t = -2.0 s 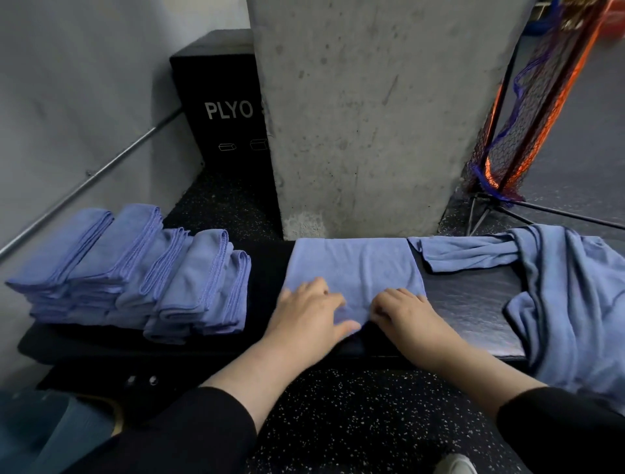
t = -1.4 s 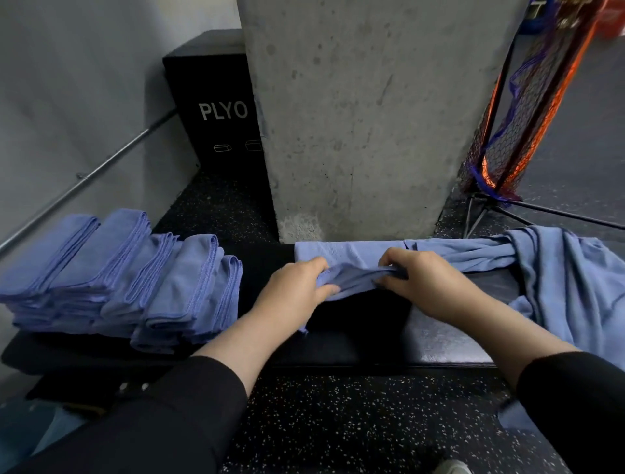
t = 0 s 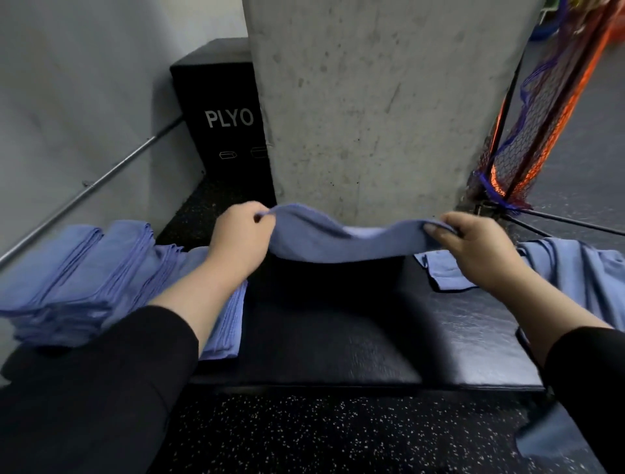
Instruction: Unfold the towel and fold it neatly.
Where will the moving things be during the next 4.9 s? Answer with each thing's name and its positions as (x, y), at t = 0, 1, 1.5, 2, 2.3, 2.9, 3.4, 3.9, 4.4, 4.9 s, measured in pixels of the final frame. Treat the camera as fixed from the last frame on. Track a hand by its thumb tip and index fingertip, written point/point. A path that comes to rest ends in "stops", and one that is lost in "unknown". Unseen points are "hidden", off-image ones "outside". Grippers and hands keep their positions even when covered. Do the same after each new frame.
blue microfiber towel: (350, 244) (367, 328) (360, 318) (356, 338) (355, 341) (360, 323) (349, 347) (352, 347) (349, 341) (350, 346)
left hand: (268, 216)/(271, 225) (268, 318)/(265, 343) (302, 271)/(301, 292) (289, 319)/(290, 324) (286, 330)/(278, 354) (298, 273)/(299, 288) (298, 308)/(290, 319) (265, 274)/(270, 295) (294, 284)/(291, 299) (264, 282)/(267, 300)
right hand: (428, 226)/(444, 244) (450, 309)/(473, 340) (416, 281)/(420, 295) (410, 317)/(416, 335) (413, 335)/(430, 356) (409, 278)/(418, 299) (404, 311)/(417, 333) (423, 269)/(416, 288) (401, 286)/(406, 303) (426, 274)/(425, 297)

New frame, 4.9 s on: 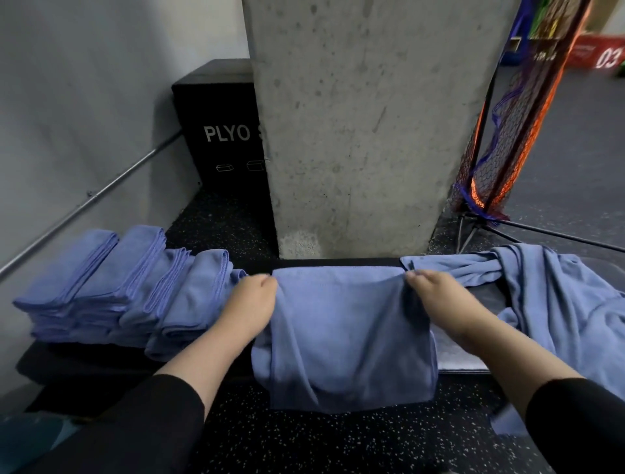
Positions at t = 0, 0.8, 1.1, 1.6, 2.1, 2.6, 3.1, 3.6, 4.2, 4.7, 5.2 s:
blue microfiber towel: (344, 337) (348, 331) (352, 336) (348, 329) (360, 339) (401, 401) (385, 386) (348, 320) (348, 320) (345, 314) (352, 327)
left hand: (267, 280)/(270, 297) (262, 265)/(271, 263) (296, 271)/(300, 264) (291, 271)/(292, 268) (258, 250)/(239, 265) (163, 135)/(147, 197) (232, 248)/(235, 291) (308, 247)/(311, 243) (305, 329)/(306, 303) (332, 372)/(324, 328) (287, 361)/(267, 368)
right hand: (408, 272)/(408, 292) (395, 249)/(399, 261) (375, 275)/(370, 262) (386, 268)/(389, 262) (470, 249)/(467, 242) outside (552, 252)/(536, 268) (380, 251)/(385, 248) (384, 366)/(389, 352) (409, 345)/(403, 342) (421, 350)/(436, 361)

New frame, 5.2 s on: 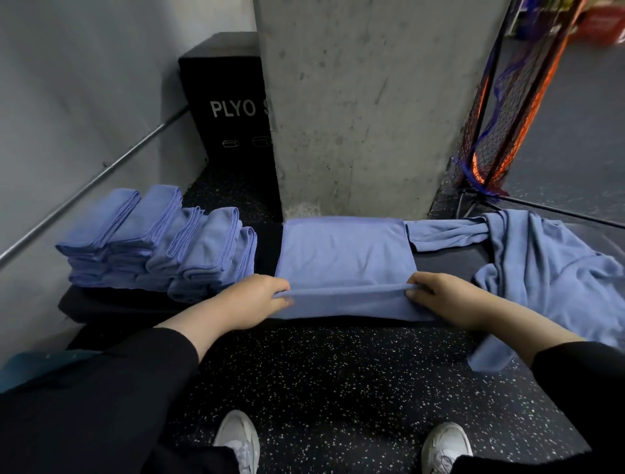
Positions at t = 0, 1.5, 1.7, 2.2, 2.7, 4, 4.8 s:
blue microfiber towel: (347, 269) (354, 274) (353, 272) (346, 268) (347, 271) (343, 263) (334, 259)
left hand: (290, 300)/(273, 305) (340, 286)/(336, 273) (318, 278)/(332, 260) (335, 293)/(329, 286) (297, 248)/(301, 246) (333, 340)/(342, 295) (314, 297)/(310, 295)
right hand: (408, 292)/(419, 301) (377, 269)/(372, 262) (382, 269)/(380, 265) (370, 272)/(365, 268) (371, 270)/(370, 273) (376, 323)/(374, 299) (377, 304)/(372, 301)

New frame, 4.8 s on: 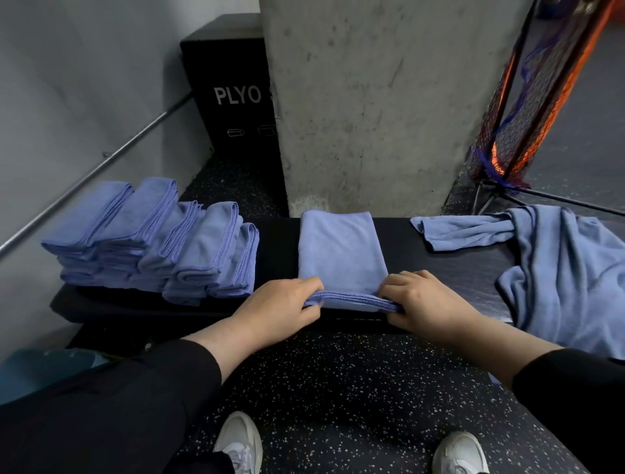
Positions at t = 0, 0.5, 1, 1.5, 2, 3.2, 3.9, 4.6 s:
blue microfiber towel: (342, 262) (344, 284) (343, 276) (339, 275) (341, 272) (346, 269) (325, 255) (285, 261)
left hand: (319, 303)/(315, 300) (307, 258)/(304, 266) (306, 235)/(299, 227) (322, 277)/(322, 251) (336, 296)/(331, 271) (340, 289)/(328, 246) (307, 274)/(302, 270) (265, 286)/(245, 284)
right hand: (390, 312)/(383, 307) (381, 269)/(379, 275) (368, 252)/(386, 258) (356, 285)/(349, 261) (368, 303)/(360, 285) (370, 284)/(363, 255) (348, 214)/(339, 227) (294, 232)/(299, 238)

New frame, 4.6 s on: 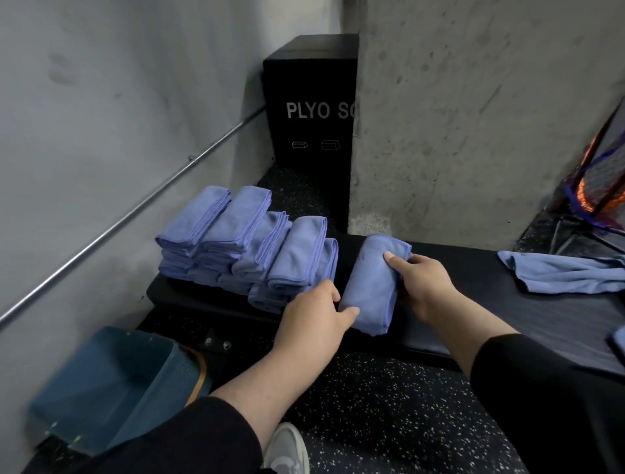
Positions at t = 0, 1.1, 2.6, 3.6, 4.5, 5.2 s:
blue microfiber towel: (374, 283) (369, 271) stops
blue microfiber towel: (618, 342) (618, 342) outside (548, 311) (473, 303) (489, 310)
left hand: (357, 307)/(335, 302) (388, 286)/(390, 274) (547, 310)/(538, 303) (445, 253)/(456, 264) (400, 224)/(404, 239) (440, 317)/(420, 313)
right hand: (383, 255)/(384, 261) (408, 255)/(408, 254) outside (478, 256)/(485, 261) (473, 281)/(467, 278) (511, 271)/(520, 279)

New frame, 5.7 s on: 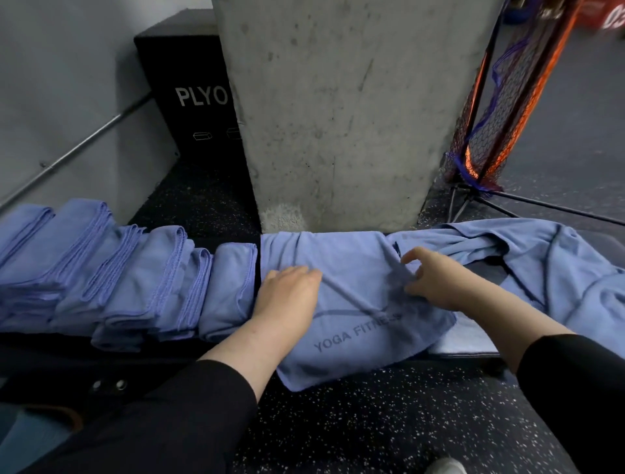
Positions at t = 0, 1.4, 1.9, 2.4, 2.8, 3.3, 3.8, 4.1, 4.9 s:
blue microfiber towel: (352, 308) (342, 224) (350, 162) (369, 205) (370, 296) (374, 336) (356, 292) (351, 294) (351, 304)
left hand: (311, 295)/(316, 280) (265, 212)/(269, 213) (280, 118)/(279, 126) (273, 197)/(281, 192) (293, 328)/(279, 339) (289, 377)/(272, 389) (285, 264)/(286, 277) (300, 280)/(302, 286) (265, 232)/(273, 252)
right hand: (407, 290)/(404, 264) (406, 215)/(434, 222) (435, 99)/(430, 117) (465, 199)/(475, 210) (462, 341)/(458, 336) (477, 349)/(518, 369) (406, 261)/(416, 278) (381, 266)/(388, 280) (411, 226)/(415, 247)

